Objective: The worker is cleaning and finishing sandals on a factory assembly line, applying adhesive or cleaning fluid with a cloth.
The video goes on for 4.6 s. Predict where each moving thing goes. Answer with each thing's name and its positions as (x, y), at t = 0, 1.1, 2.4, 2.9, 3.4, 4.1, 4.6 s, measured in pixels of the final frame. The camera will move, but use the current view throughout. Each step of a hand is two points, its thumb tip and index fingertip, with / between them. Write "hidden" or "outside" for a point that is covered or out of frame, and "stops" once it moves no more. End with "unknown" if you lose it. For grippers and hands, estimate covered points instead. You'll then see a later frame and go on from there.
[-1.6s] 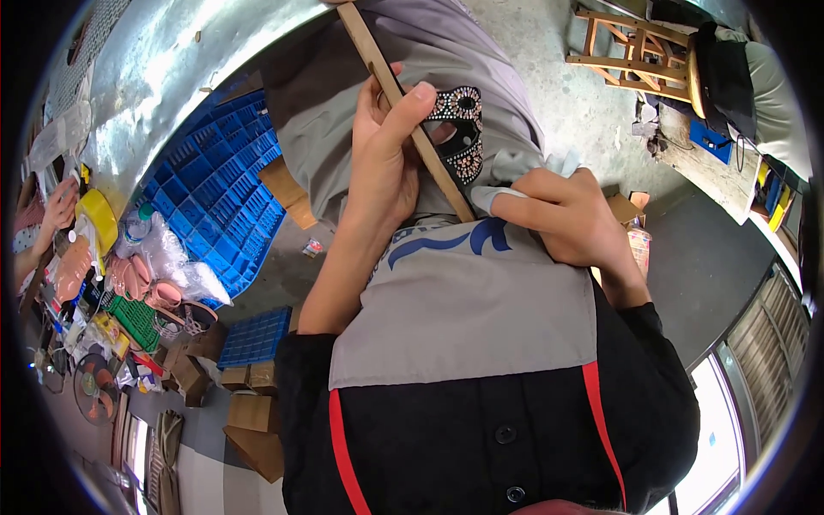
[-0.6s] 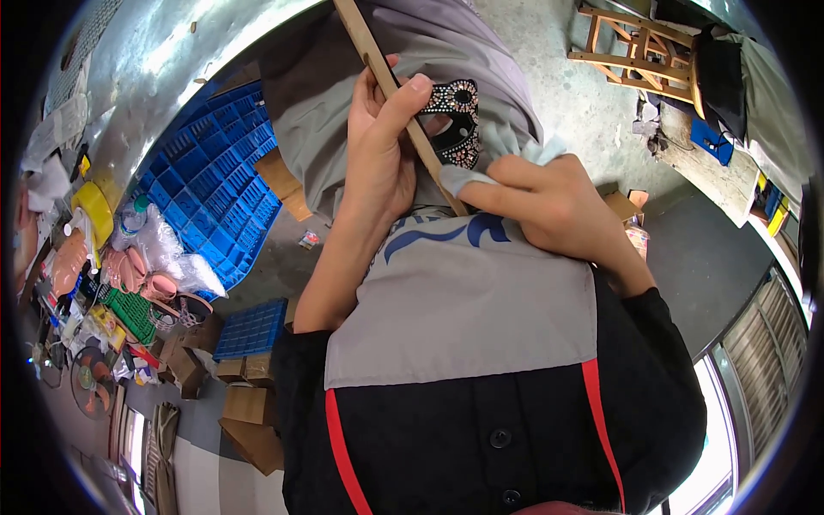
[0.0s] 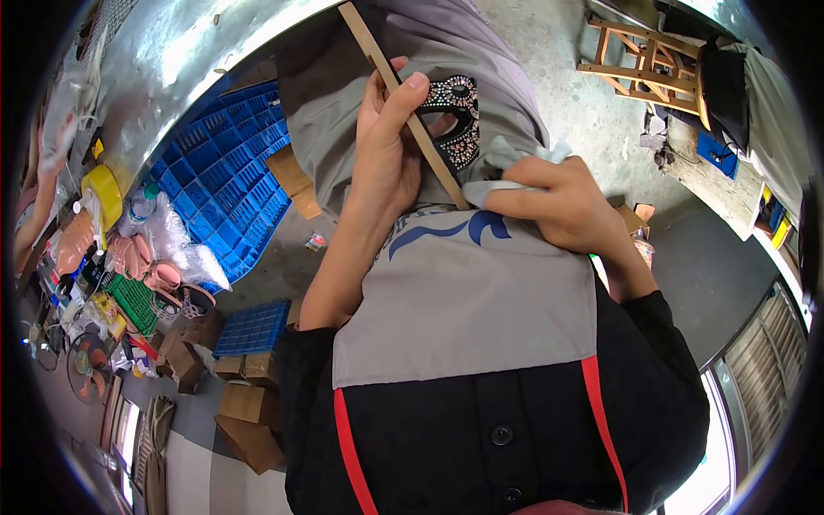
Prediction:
black rhinestone sandal: (415, 111) (362, 130) (361, 112) (367, 111) (377, 107) (352, 115) (381, 127)
grey-white cleaning cloth: (505, 167) (444, 84) (415, 68) (403, 44) (406, 42) outside outside
left hand: (420, 79)/(405, 64) (308, 119)/(367, 80) (335, 119)/(348, 84) (339, 102)/(350, 82) (336, 112)/(402, 79) (316, 116)/(375, 86) (340, 123)/(409, 111)
right hand: (524, 202)/(490, 199) (458, 104)/(432, 93) (433, 84)/(407, 77) (410, 66)/(378, 44) (411, 61)/(381, 41) outside (400, 52)/(392, 21)

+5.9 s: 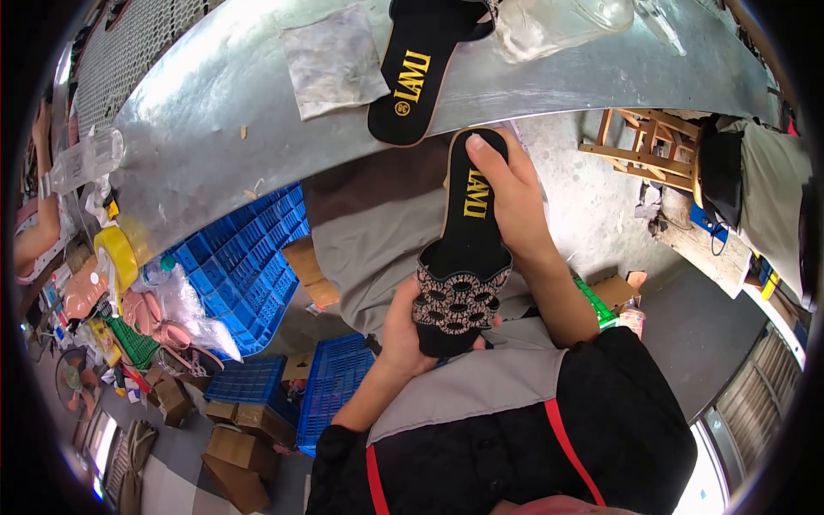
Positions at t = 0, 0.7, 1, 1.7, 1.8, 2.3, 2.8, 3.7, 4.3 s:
black rhinestone sandal: (467, 245) (421, 236) (391, 233) (386, 269) (369, 271) (335, 284) (278, 141) hidden hidden
left hand: (416, 268)/(479, 261) (364, 253)/(423, 268) (331, 224)/(375, 246) (319, 303)/(378, 273) (306, 303)/(373, 277) (288, 270)/(331, 272) (221, 178)/(227, 151) (268, 104)/(250, 88) (276, 108)/(254, 86)
right hand: (474, 137)/(462, 143) (467, 158)/(461, 163) (454, 165)/(449, 159) (395, 212)/(384, 171) (361, 219)/(356, 170) (375, 196)/(366, 187) (409, 161)/(398, 148) unknown

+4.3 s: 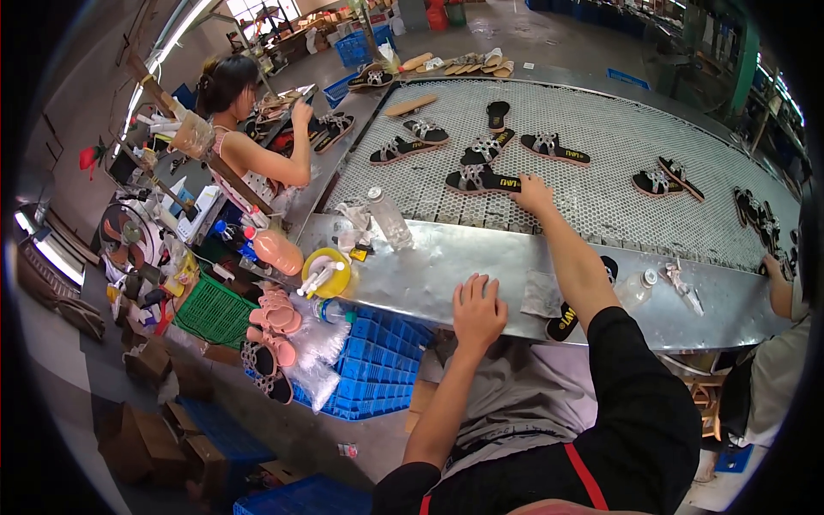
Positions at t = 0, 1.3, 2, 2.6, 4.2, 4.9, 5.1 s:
black rhinestone sandal: (485, 182) (502, 352) (425, 138) (440, 121) hidden hidden hidden
black rhinestone sandal: hidden hidden hidden hidden (524, 346) (519, 368) (515, 374)
left hand: (499, 299)/(496, 281) (500, 324)/(470, 288) (469, 300)/(464, 285) (462, 306)/(465, 287) (536, 322)/(507, 276) (476, 294)/(504, 300) (470, 301)/(496, 311)
right hand: (513, 195)/(524, 173) (518, 408)/(527, 364) (434, 164)/(435, 147) (453, 140)/(452, 137) (522, 409)/(529, 369) (544, 382)/(518, 398) (539, 392)/(516, 407)

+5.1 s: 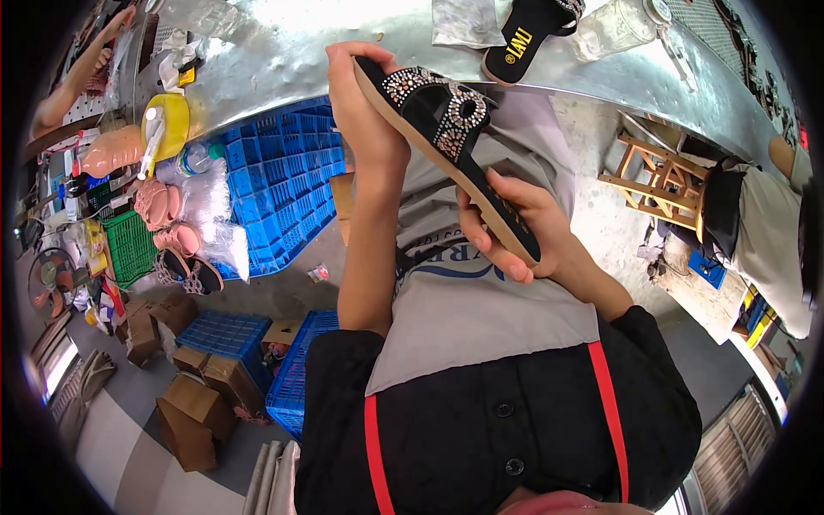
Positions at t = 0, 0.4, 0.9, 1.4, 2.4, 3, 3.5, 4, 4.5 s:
black rhinestone sandal: (447, 148) (449, 160) (452, 157) (446, 178) (436, 177) (442, 158) (440, 155) (433, 140) (448, 135)
left hand: (331, 52)/(384, 52) (346, 45)/(393, 74) (364, 75)/(417, 35) (349, 102)/(372, 88) (348, 189)/(341, 145) (374, 153)/(379, 121) (383, 145)/(393, 114) (380, 132)/(375, 87) (450, 102)/(411, 41)
right hand: (496, 169)/(464, 204) (484, 192)/(456, 225) (497, 184)/(471, 185) (565, 154)/(468, 163) (546, 146)/(494, 178) (554, 101)/(509, 156) (545, 104)/(518, 153) (549, 125)/(519, 147) (464, 242)/(456, 134)

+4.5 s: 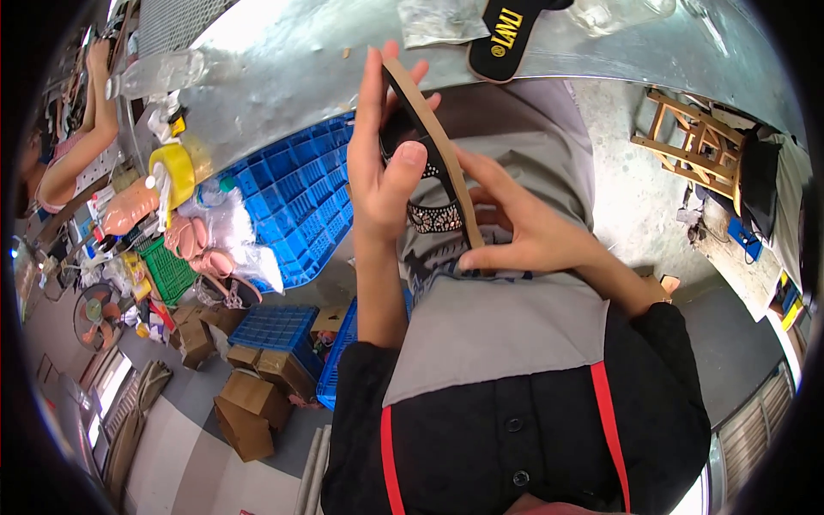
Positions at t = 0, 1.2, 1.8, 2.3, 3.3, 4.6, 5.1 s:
black rhinestone sandal: (435, 161) (475, 178) (475, 178) (475, 178) (475, 178) (486, 186) (491, 186)
grey-white cleaning cloth: (442, 22) (442, 22) outside (459, 12) (555, 156) (517, 122) (520, 124)
left hand: (424, 134)/(376, 55) (416, 112)/(417, 93) (439, 39)/(449, 24) (422, 14)/outside (511, 61)/(512, 25) (494, 141)/(482, 106) (504, 146)/(478, 103)
right hand: (467, 268)/(449, 149) (510, 66)/(504, 49) (480, 50)/(490, 20) (485, 12)/(485, 4) (574, 140)/(525, 103) (529, 151)/(507, 136) (534, 157)/(510, 139)

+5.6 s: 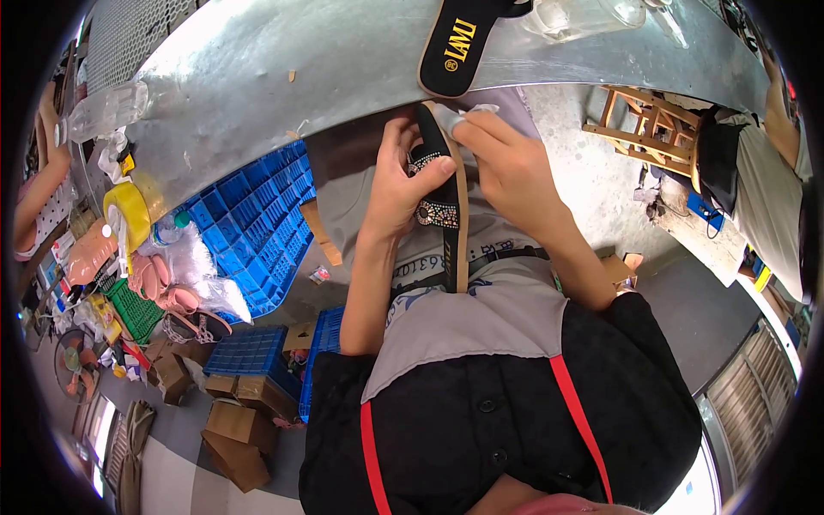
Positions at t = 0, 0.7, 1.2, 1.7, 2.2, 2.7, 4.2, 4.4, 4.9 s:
grey-white cleaning cloth: (458, 120) (478, 136) (475, 132) (467, 118) (616, 113) (645, 4) (703, 19) (641, 83) (473, 158)
left hand: (458, 163)/(428, 115) (468, 167)/(431, 115) (469, 168)/(433, 116) (467, 167)/(431, 115) (444, 162)/(423, 120) (439, 157)/(423, 117) (448, 158)/(429, 118) (444, 161)/(428, 123) (456, 164)/(431, 119)
right hand: (488, 158)/(463, 140) (483, 151)/(478, 140) (483, 146)/(477, 135) (480, 138)/(475, 128) (604, 92)/(615, 80) outside outside/(692, 4) (634, 56)/(635, 50) (488, 177)/(469, 161)

